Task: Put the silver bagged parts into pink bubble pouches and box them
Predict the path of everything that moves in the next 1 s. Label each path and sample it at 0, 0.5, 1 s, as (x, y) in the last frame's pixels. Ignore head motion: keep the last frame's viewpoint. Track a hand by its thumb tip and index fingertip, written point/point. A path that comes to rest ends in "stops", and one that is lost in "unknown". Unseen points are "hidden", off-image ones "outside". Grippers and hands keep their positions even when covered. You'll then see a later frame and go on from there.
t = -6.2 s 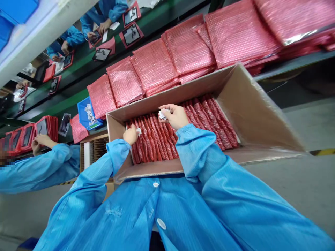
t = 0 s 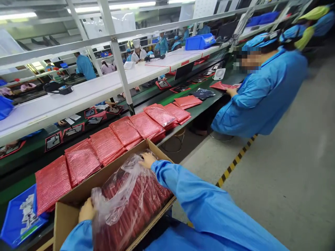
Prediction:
cardboard box: (115, 204) (128, 209) (131, 208)
left hand: (93, 204)/(93, 201) (53, 233)/(53, 228) (124, 218)/(117, 213)
right hand: (139, 166)/(140, 158) (148, 160)/(146, 154) (143, 187)/(138, 175)

